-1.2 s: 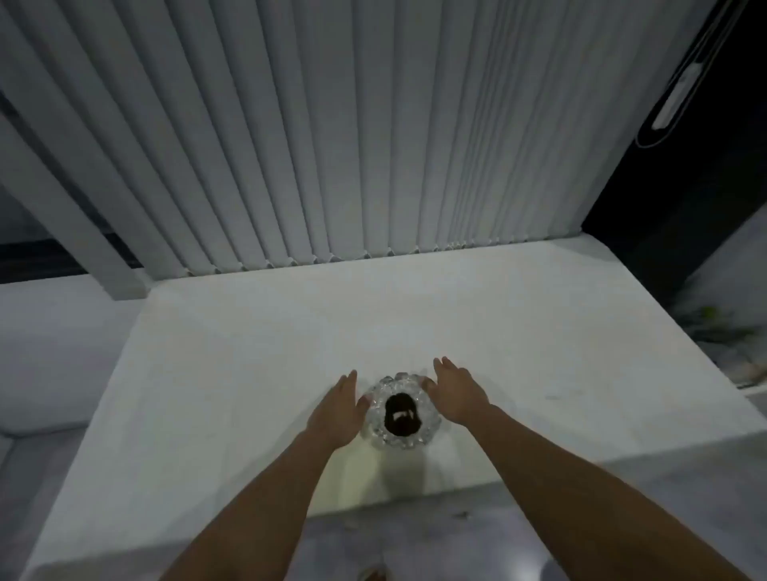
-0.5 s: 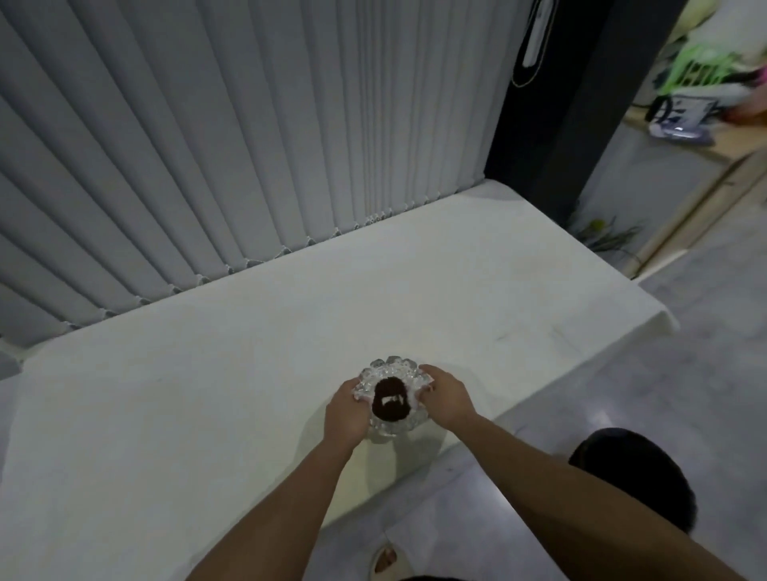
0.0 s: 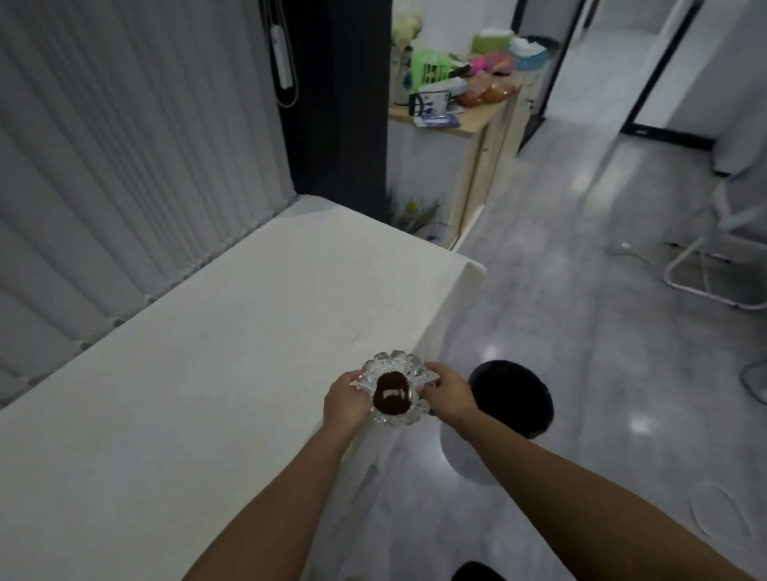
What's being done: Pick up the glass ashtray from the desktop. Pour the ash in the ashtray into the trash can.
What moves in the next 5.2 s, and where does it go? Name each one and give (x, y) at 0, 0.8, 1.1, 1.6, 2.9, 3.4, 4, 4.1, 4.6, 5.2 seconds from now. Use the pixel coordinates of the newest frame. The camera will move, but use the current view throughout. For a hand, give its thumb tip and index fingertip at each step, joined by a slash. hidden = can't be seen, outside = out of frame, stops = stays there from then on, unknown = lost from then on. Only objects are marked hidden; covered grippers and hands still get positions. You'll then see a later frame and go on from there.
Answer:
glass ashtray: (394, 388) (558, 357) (557, 349) (533, 371) (523, 384) (521, 387) (507, 407) stops
left hand: (363, 391)/(365, 376) (530, 353)/(531, 343) (531, 346)/(529, 338) (512, 368)/(516, 357) (505, 379)/(509, 371) (502, 381)/(506, 375) (479, 392)/(473, 391) stops
right hand: (421, 390)/(421, 370) (577, 370)/(575, 365) (577, 367)/(568, 357) (547, 387)/(541, 371) (535, 399)/(537, 382) (532, 403)/(534, 383) (522, 423)/(515, 401) (514, 426)/(507, 407) (518, 424)/(513, 399) (516, 420)/(513, 403)

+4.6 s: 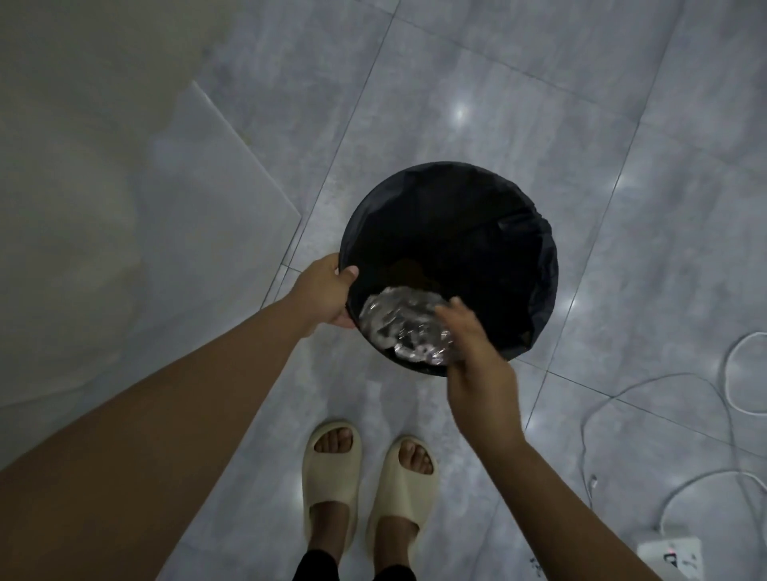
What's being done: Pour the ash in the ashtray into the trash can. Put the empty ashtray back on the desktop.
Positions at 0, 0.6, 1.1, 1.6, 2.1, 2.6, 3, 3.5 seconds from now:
glass ashtray: (410, 325) (413, 324) (438, 289) hidden hidden hidden hidden hidden
left hand: (356, 268)/(359, 266) (354, 265)/(357, 266) (386, 246)/(385, 245) unknown
right hand: (452, 358)/(439, 306) (446, 348)/(443, 303) (456, 333)/(443, 310) unknown

